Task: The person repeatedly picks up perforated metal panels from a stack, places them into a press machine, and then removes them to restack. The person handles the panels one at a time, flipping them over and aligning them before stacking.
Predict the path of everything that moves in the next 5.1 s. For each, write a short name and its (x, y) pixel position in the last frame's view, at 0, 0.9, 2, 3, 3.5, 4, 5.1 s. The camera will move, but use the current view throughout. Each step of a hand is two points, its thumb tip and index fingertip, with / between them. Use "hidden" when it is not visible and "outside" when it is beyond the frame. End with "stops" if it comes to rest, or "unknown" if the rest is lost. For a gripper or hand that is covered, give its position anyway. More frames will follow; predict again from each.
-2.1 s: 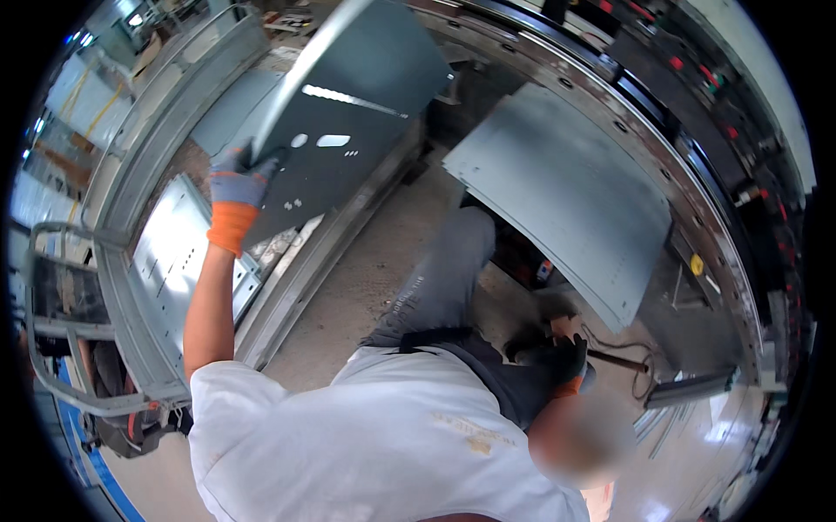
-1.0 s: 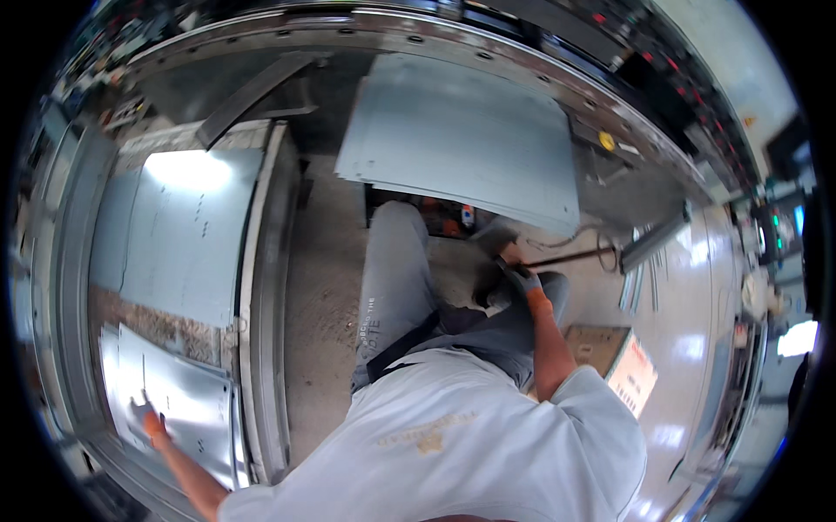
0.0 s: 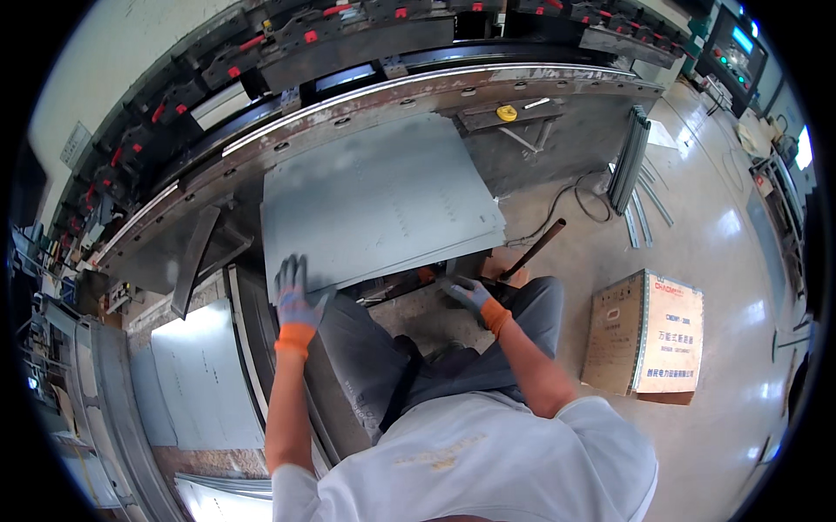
metal panel with rows of round holes: (376, 202) (386, 223) (388, 201) (382, 164) (384, 166) (384, 166) (386, 153)
left hand: (326, 299)/(300, 266) (336, 304)/(317, 284) (303, 301)/(314, 274) (355, 247)/(361, 233) (354, 245)/(361, 233) (357, 245)/(360, 232) (332, 219)/(343, 203)
right hand: (450, 286)/(444, 281) (405, 304)/(403, 294) (490, 215)/(480, 207) (507, 212)/(497, 199) (505, 212)/(496, 199) (504, 214)/(495, 202) (509, 217)/(492, 201)

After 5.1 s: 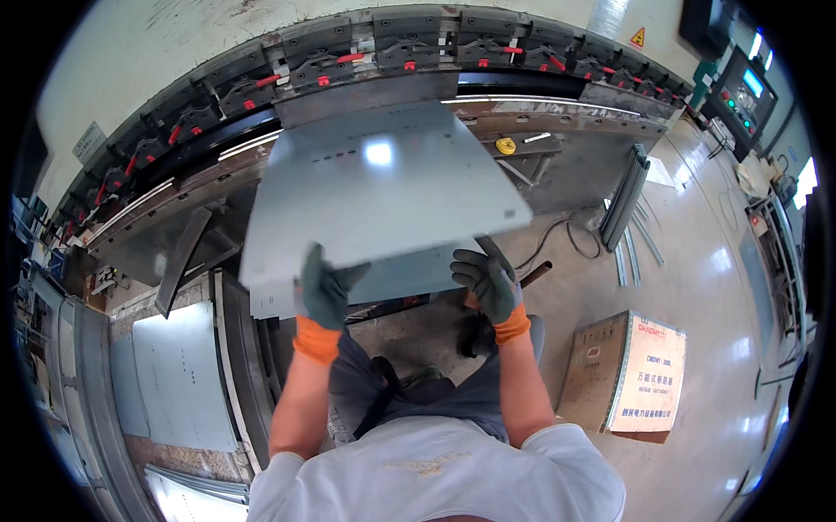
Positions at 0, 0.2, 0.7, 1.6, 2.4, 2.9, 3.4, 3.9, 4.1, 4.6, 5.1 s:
metal panel with rows of round holes: (379, 180) (355, 68) (374, 78) (376, 75) (423, 203) (435, 214) (447, 204) (597, 166) (593, 178) (593, 190) (390, 201)
left hand: (315, 248)/(329, 233) (220, 150)/(282, 131) (194, 77)/(267, 93) (205, 69)/(265, 94) (375, 306)/(389, 292) (398, 335)/(407, 321) (376, 202)/(370, 190) (592, 377)/(639, 313) (601, 392)/(648, 348) (596, 412)/(629, 381) (290, 269)/(299, 254)
right hand: (493, 261)/(478, 242) (497, 282)/(479, 260) (500, 308)/(487, 293) (490, 315)/(477, 301) (461, 330)/(445, 303) (477, 310)/(468, 296) (524, 303)/(516, 309) (507, 298)/(492, 296) (503, 301)/(490, 299) (496, 301)/(485, 298) (518, 243)/(521, 235)

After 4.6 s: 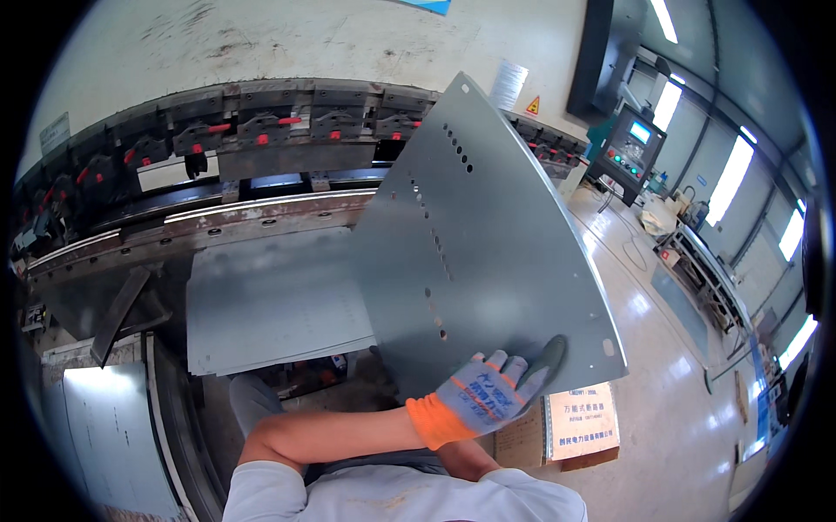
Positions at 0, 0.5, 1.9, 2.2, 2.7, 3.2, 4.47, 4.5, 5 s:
metal panel with rows of round holes: (477, 248) (314, 272) (296, 248) (295, 248) (302, 247) (303, 245) (305, 182) (303, 182) (313, 181)
left hand: (510, 396)/(527, 364) (234, 321)/(240, 310) (241, 299)/(251, 292) (241, 301)/(251, 293) (242, 302)/(249, 293) (239, 296)/(248, 288) (167, 192)/(212, 207) (170, 191)/(214, 206) (199, 194)/(217, 187)
right hand: (410, 357)/(400, 358) (423, 308)/(425, 302) (400, 273)/(397, 269) (399, 274)/(396, 268) (398, 276)/(396, 270) (402, 269)/(397, 265) (428, 373)/(413, 374) stops

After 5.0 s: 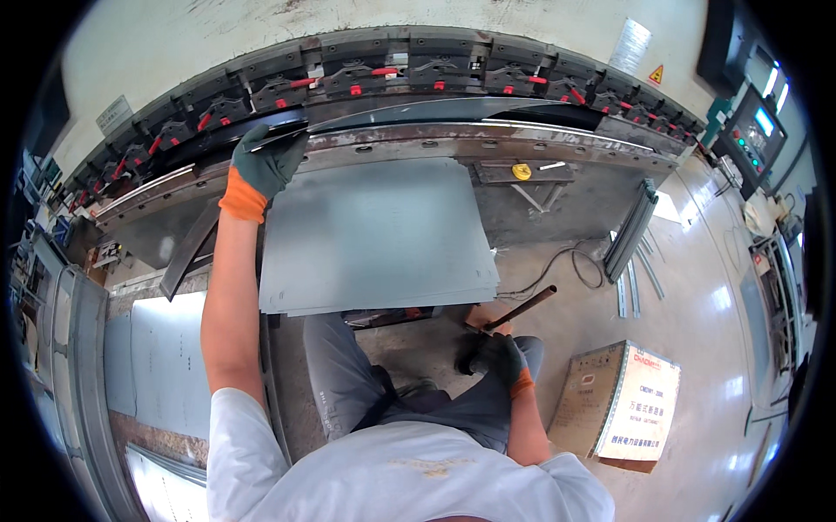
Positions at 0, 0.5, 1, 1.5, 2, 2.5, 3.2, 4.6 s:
metal panel with rows of round holes: (411, 112) (412, 163) (464, 234) (441, 250) (376, 216) (383, 203) (384, 203) (388, 154)
left hand: (268, 131)/(290, 121) (272, 179)/(289, 178) (376, 255)/(399, 251) (315, 274)/(319, 262) (277, 289)/(292, 276) (290, 273)/(302, 258) (287, 271)/(289, 249) (230, 202)/(261, 177)
right hand: (508, 337)/(495, 337) (505, 338)/(492, 335) (502, 328)/(493, 321) (505, 350)/(506, 339) (489, 281)/(492, 255) (516, 242)/(504, 234) (503, 252)/(509, 232) (549, 247)/(516, 238)

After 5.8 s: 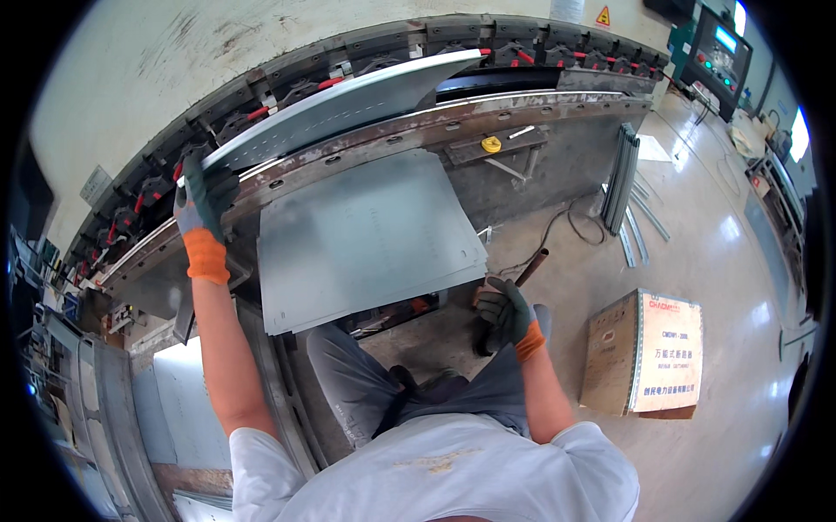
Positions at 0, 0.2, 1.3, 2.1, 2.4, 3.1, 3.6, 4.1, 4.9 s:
metal panel with rows of round holes: (342, 107) (340, 110) (396, 216) (445, 224) (419, 240) (371, 261) (376, 249) stops
left hand: (190, 161)/(206, 158) (187, 159)/(211, 163) (359, 324)/(340, 295) (308, 227)/(321, 224) (287, 280)/(304, 276) (267, 307)/(260, 306) (271, 180)/(251, 163) (268, 182)/(258, 164) (264, 184)/(255, 165)
right hand: (509, 283)/(492, 280) (507, 287)/(491, 285) (430, 320)/(416, 301) (512, 297)/(515, 289) (507, 301)/(504, 295) (471, 279)/(489, 272) (428, 111)/(434, 102) (421, 101)/(431, 99) (418, 104)/(428, 101)

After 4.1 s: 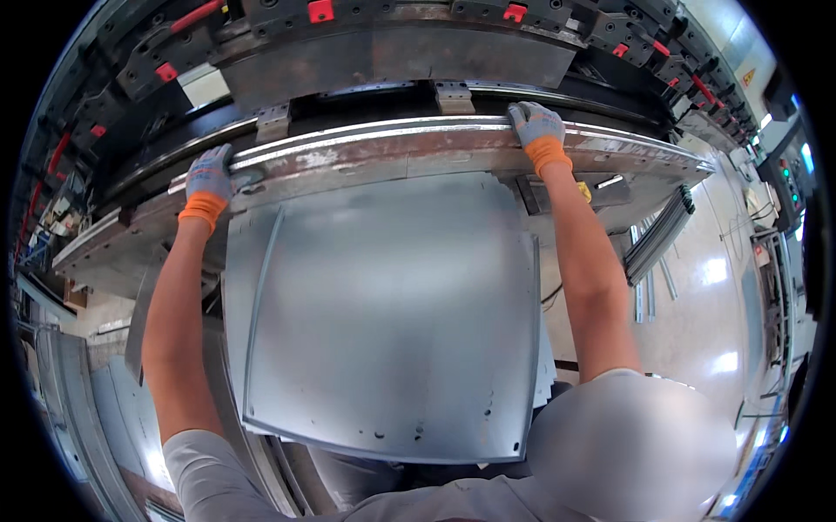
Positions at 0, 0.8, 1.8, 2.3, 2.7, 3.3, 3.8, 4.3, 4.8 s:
metal panel with rows of round holes: (398, 313) (398, 313) (398, 313) (398, 313) (398, 313) (391, 310) (406, 331) (416, 235) (415, 230)
left hand: (243, 176)/(232, 144) (237, 177)/(228, 144) (224, 152)/(211, 148) (234, 151)/(224, 141) (243, 149)/(228, 139) (255, 375)/(239, 364) (246, 394)/(247, 397) (247, 326)/(256, 332) (249, 315)/(260, 322)
right hand: (510, 103)/(521, 102) (506, 105)/(516, 103) (513, 105)/(526, 111) (512, 107)/(528, 115) (511, 106)/(523, 110) (523, 419)/(512, 413) (566, 426)/(561, 408) (608, 307)/(600, 299) (604, 298)/(598, 293)

